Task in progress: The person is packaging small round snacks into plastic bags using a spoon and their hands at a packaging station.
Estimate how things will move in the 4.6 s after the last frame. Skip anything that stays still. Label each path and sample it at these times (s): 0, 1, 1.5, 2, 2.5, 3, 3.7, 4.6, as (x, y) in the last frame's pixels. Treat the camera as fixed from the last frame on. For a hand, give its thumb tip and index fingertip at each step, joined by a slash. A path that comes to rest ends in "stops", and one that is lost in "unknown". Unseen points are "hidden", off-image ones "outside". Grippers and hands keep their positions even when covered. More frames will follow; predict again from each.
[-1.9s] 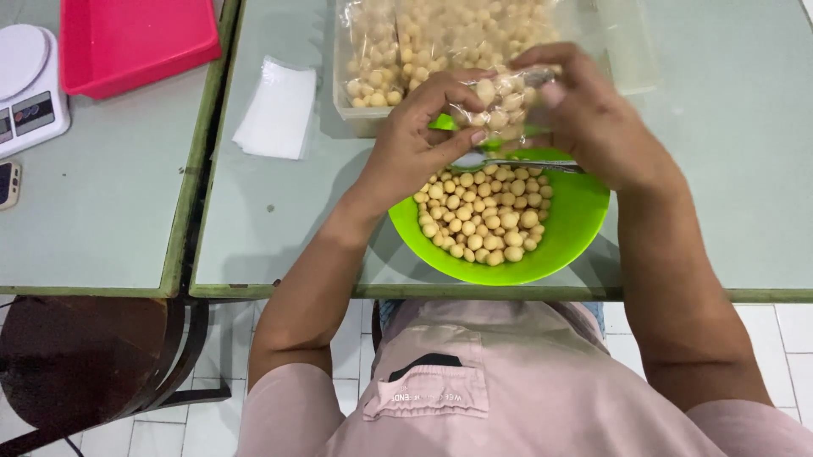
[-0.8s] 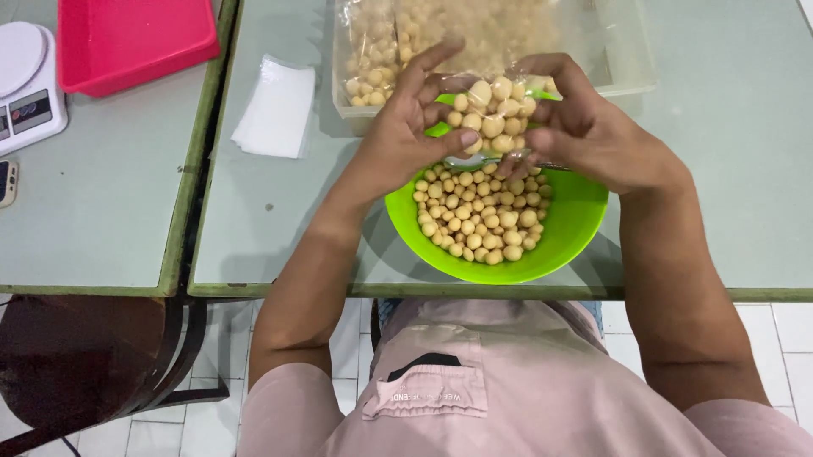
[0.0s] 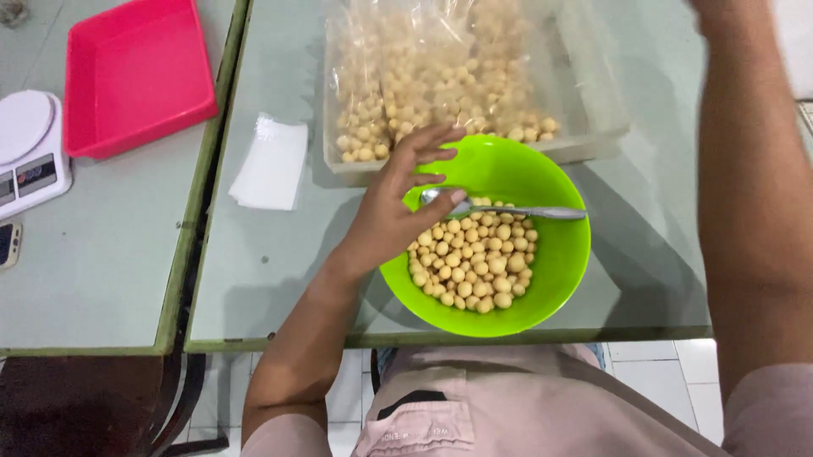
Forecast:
clear plastic bag filled with round snacks: hidden hidden hidden hidden (541, 2) outside (541, 6) (572, 20)
left hand: (461, 195)/(448, 123) (468, 183)/(468, 127) (469, 184)/(469, 129) (473, 183)/(480, 142) (480, 195)/(489, 164) (481, 205)/(490, 170) (474, 205)/(482, 165) (270, 126)/(253, 102)

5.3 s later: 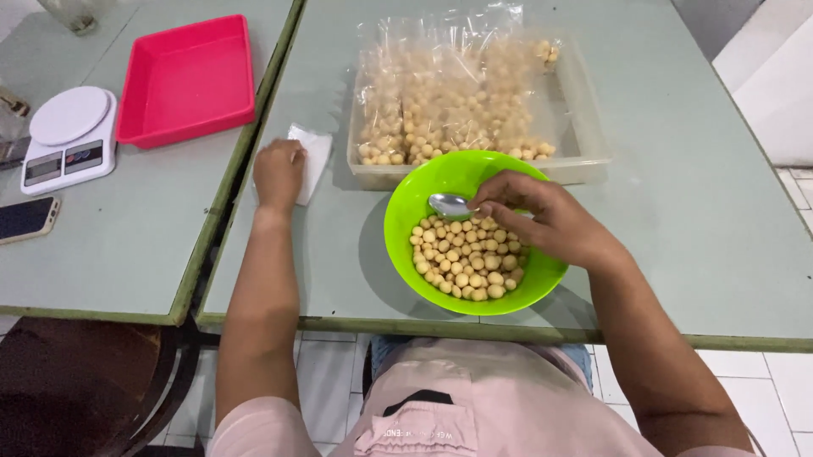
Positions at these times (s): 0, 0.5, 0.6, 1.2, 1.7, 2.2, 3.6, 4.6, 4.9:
small clear plastic bag: (305, 155) (342, 123) (387, 125) (470, 139) (475, 177) (475, 181) (470, 176) (485, 160) (481, 174)
left hand: (301, 151)/(301, 147) (352, 111)/(327, 105) (409, 121)/(383, 109) (436, 127)/(428, 117) (476, 174)/(474, 160) (477, 172)/(472, 168) (469, 161)/(458, 170) (473, 164)/(467, 153) (471, 164)/(469, 165)
right hand: (489, 208)/(473, 201) (479, 191)/(477, 163) (462, 192)/(468, 147) (520, 133)/(516, 130) (487, 174)/(480, 167) (485, 169)/(477, 166) (487, 159)/(478, 152) (509, 140)/(481, 151) (487, 177)/(477, 176)

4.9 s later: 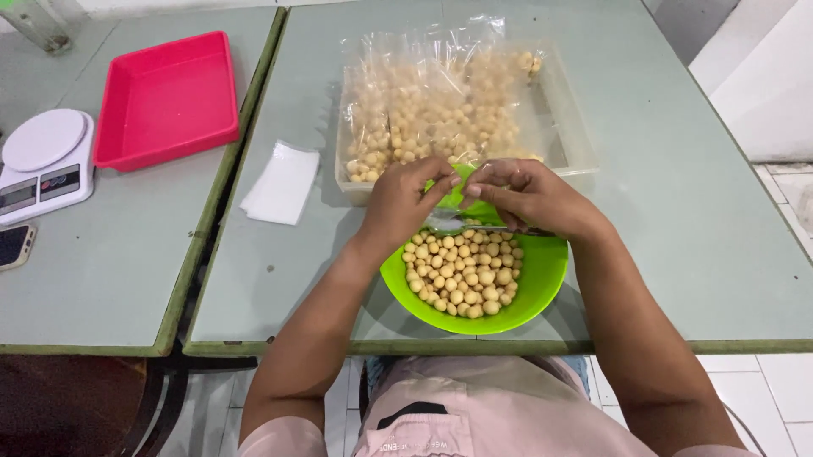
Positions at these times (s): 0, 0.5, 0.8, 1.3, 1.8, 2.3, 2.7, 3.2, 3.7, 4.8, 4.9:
small clear plastic bag: (467, 187) (468, 172) (465, 177) (452, 167) (452, 172) (461, 152) (457, 154) (458, 209) (442, 206) (433, 206) (433, 206)
metal spoon: (489, 227) (489, 227) (489, 227) (489, 227) (489, 227) (489, 227) (489, 227) (489, 227) (489, 227) (555, 214) (554, 215)
left hand: (457, 177)/(455, 178) (444, 162)/(446, 163) (446, 172)/(440, 169) (432, 160)/(436, 161) (430, 153)/(429, 148) (446, 168)/(439, 154) (466, 194)/(430, 111) (465, 207)/(476, 165) (466, 206)/(457, 163) (456, 224)/(443, 182) (457, 224)/(442, 183)
right hand: (473, 190)/(463, 189) (486, 168)/(459, 156) (474, 184)/(455, 175) (493, 165)/(466, 149) (491, 179)/(458, 162) (504, 157)/(477, 131) (500, 158)/(470, 135) (478, 221)/(443, 190) (500, 221)/(460, 188) (603, 202)/(585, 198) (594, 210)/(578, 205)

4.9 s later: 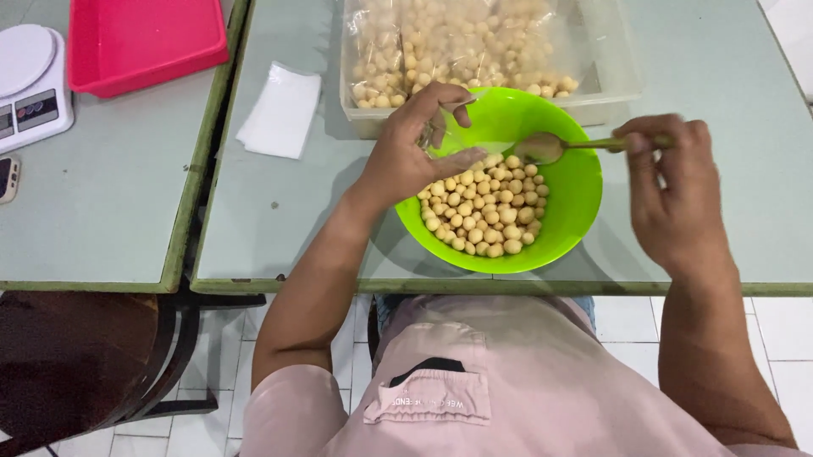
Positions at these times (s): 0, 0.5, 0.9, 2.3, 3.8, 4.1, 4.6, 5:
small clear plastic bag: (455, 132) (456, 133) (456, 131) (452, 127) (439, 121) stops
metal spoon: (597, 143) (531, 205) (537, 196) (591, 152) (529, 192) (520, 198) (577, 158) (587, 141)
left hand: (481, 154)/(467, 104) (482, 153)/(468, 103) (479, 152)/(464, 100) (478, 147)/(467, 96) (465, 132)/(455, 127) (465, 134)/(454, 128) (463, 128)/(455, 111) (464, 129)/(457, 104)
right hand: (641, 138)/(621, 134) (560, 193)/(546, 197) (591, 170)/(579, 176) (668, 139)/(660, 142) (558, 184)/(545, 187) (566, 175)/(552, 183) (647, 141)/(633, 145) (665, 126)/(649, 132)

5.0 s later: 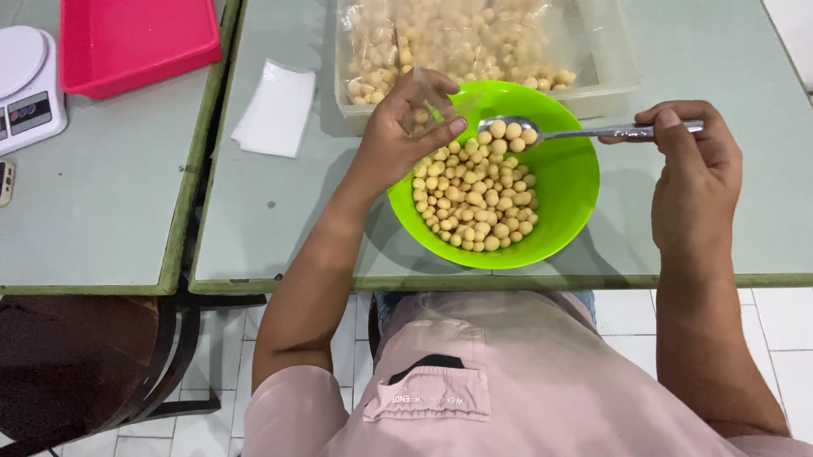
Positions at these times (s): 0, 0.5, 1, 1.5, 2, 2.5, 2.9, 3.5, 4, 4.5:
metal spoon: (587, 132) (629, 93) (612, 8) (581, 131) (521, 190) (541, 172) (572, 134) (575, 131) (583, 125) (628, 86)
left hand: (461, 122)/(454, 97) (466, 127)/(455, 105) (461, 127)/(450, 119) (455, 117)/(445, 115) (459, 118)/(447, 118) (460, 118)/(447, 118) (460, 117)/(447, 116) (459, 118)/(448, 119) (460, 119)/(448, 118) (464, 125)/(454, 103)
right hand: (666, 115)/(651, 122) (725, 80)/(717, 82) (752, 4)/(716, 6) (605, 130)/(593, 128) (555, 173)/(540, 180) (603, 143)/(587, 151) (643, 114)/(632, 120) (647, 112)/(634, 120) (655, 107)/(644, 115) (725, 65)/(714, 72)

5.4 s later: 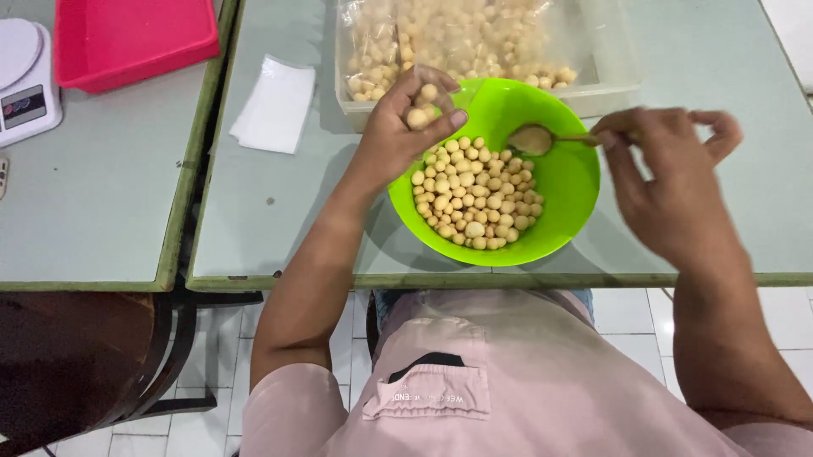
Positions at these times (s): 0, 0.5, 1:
metal spoon: (587, 138) (517, 188) (544, 166)
right hand: (608, 142)/(594, 138) (551, 172)/(542, 181) (611, 143)/(598, 151)

